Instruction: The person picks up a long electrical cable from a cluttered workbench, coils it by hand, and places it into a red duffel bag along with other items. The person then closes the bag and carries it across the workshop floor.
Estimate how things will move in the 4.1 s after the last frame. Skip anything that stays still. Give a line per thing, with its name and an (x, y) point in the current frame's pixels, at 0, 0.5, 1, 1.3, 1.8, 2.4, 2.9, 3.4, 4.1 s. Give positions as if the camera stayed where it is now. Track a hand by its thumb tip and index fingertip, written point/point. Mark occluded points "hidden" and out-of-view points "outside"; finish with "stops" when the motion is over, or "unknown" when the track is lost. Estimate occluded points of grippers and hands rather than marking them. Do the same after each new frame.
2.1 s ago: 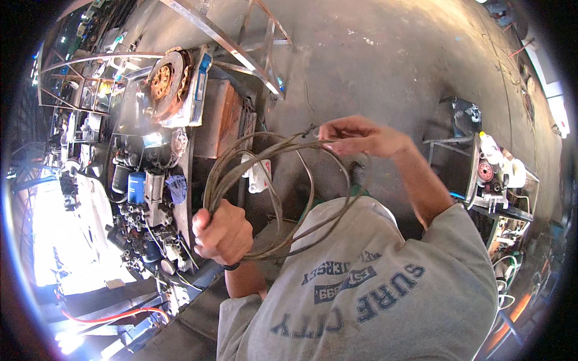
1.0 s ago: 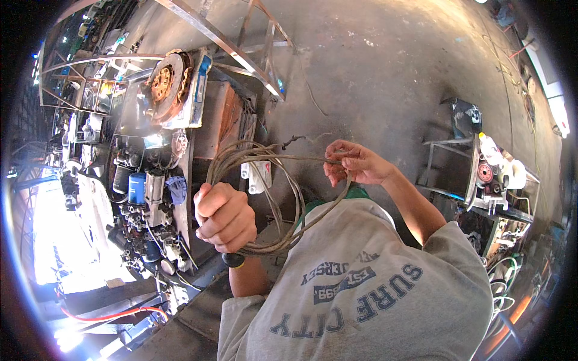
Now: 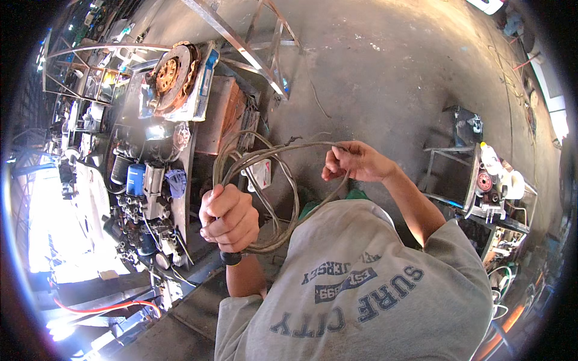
long gray-brown electrical cable: (244, 164) (273, 172) (281, 176) (269, 178) (288, 182) (327, 180) (281, 173) (269, 169) (264, 180)
left hand: (215, 180)/(208, 212) (245, 195)/(235, 225) (268, 213)/(254, 249) (273, 189)/(286, 192) (313, 217)/(324, 218) (337, 244)/(346, 233) (269, 182)/(281, 196) (251, 183)/(250, 192) (245, 195)/(242, 217)
right hand: (336, 156)/(334, 163) (296, 172)/(288, 172) (285, 147)/(286, 153) (297, 181)/(290, 168) (286, 192)/(277, 184) (301, 103)/(308, 115) (297, 168)/(301, 164) (300, 185)/(304, 172) (303, 177)/(296, 179)

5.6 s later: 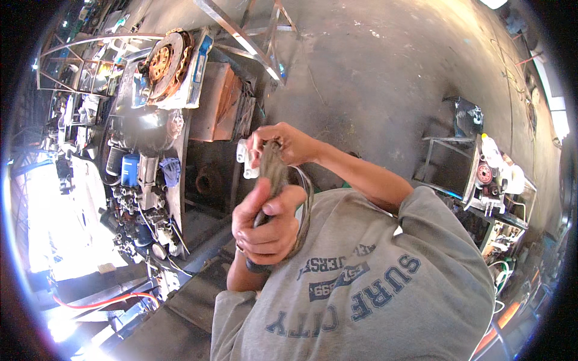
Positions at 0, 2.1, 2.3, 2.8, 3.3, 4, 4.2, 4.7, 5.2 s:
long gray-brown electrical cable: (273, 170) (187, 144) (268, 87) outside outside outside outside outside outside
left hand: (260, 177)/(264, 207) (145, 152)/(152, 138) (222, 78)/(232, 74) (307, 2)/(323, 12) outside outside outside outside outside
right hand: (261, 169)/(263, 154) (386, 117)/(387, 113) (376, 127)/(376, 121) outside outside outside outside outside outside

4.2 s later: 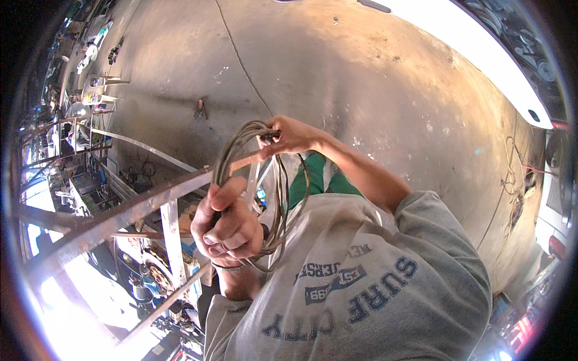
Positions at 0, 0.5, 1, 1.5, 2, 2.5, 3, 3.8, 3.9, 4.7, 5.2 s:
long gray-brown electrical cable: (233, 158) (164, 136) (169, 124) (153, 3) (138, 68) (111, 40) (101, 36) (115, 6) (116, 5) (130, 24) (90, 25)
left hand: (207, 187)/(213, 202) (114, 100)/(121, 83) (141, 121)/(140, 124) (148, 126)/(147, 123) (118, 88)/(118, 79) (109, 42)/(115, 38) (96, 42)/(94, 47) (97, 17)/(101, 15) (93, 16)/(97, 11) unknown
right hand: (259, 155)/(269, 148) (274, 76)/(286, 72) (251, 51)/(259, 46) outside (186, 31)/(182, 30) (135, 37)/(130, 41) (103, 36)/(108, 29) (133, 5)/(137, 4) (129, 10)/(133, 8) (170, 35)/(176, 32) (101, 30)/(103, 31)

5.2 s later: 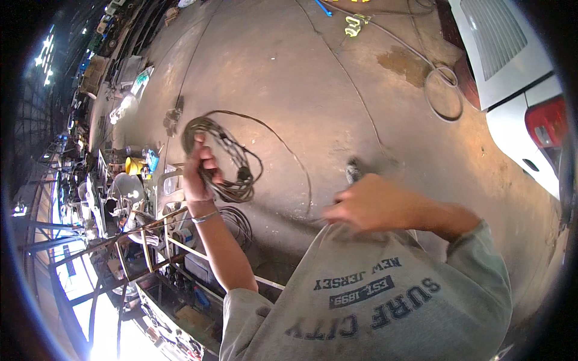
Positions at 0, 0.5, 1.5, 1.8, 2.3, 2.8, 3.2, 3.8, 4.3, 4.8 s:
long gray-brown electrical cable: (228, 152) (250, 103) (148, 150) (162, 101) (145, 62) (161, 58) (152, 48) (127, 66) (134, 31) (142, 22)
left hand: (189, 149)/(195, 138) (209, 137)/(225, 158) (124, 132)/(123, 126) (144, 107)/(146, 99) (144, 68)/(152, 71) (139, 53)/(139, 60) (136, 48)/(137, 52) (104, 58)/(104, 55) (138, 31)/(142, 32) (138, 23)/(136, 26)
right hand: (340, 218)/(336, 214) (262, 32)/(267, 31) (275, 107)/(283, 102) (206, 91)/(213, 89) (148, 56)/(146, 53) (173, 66)/(174, 67) (162, 51)/(166, 54) (212, 45)/(216, 43) (142, 23)/(140, 25) (152, 7)/(153, 6)

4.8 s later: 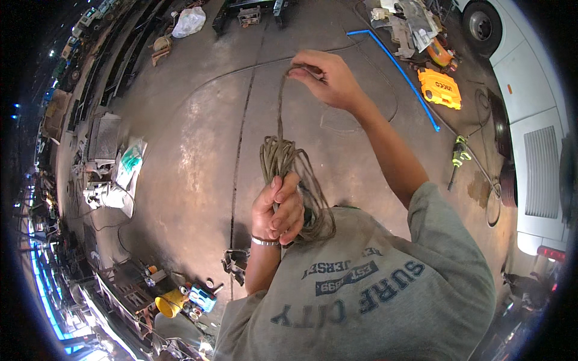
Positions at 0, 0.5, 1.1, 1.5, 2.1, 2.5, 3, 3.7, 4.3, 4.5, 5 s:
long gray-brown electrical cable: (282, 164) (192, 158) (212, 99) (265, 113) (207, 117) (260, 63) (288, 5) outside outside outside outside
left hand: (267, 175)/(271, 197) (121, 143)/(121, 147) (205, 116)/(211, 112) (252, 132)/(263, 153) (164, 74)/(168, 65) (230, 46)/(237, 46) (280, 2)/(286, 7) outside outside outside outside
right hand: (292, 77)/(293, 72) (322, 177)/(331, 176) (279, 132)/(277, 128) (273, 83)/(283, 75) (353, 131)/(356, 129) (310, 68)/(307, 58) (411, 19)/(422, 20) (311, 7)/(310, 7) (333, 27)/(336, 28) outside outside

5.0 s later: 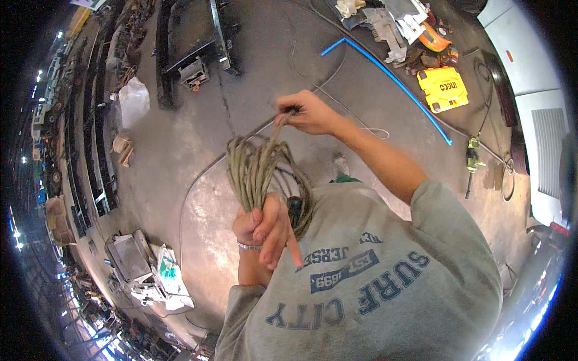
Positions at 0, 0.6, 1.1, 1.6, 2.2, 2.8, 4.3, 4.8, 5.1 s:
long gray-brown electrical cable: (257, 173) (174, 210) (190, 183) (173, 126) (151, 113) (173, 13) outside outside outside
left hand: (240, 212)/(254, 238) (129, 198)/(138, 199) (190, 198)/(209, 216) (166, 142)/(191, 160) (96, 105)/(96, 101) (169, 29)/(178, 32) outside outside outside
right hand: (273, 129)/(280, 121) (303, 189)/(299, 181) (207, 189)/(212, 172) (178, 114)/(185, 95) (316, 101)/(321, 99) outside outside outside outside

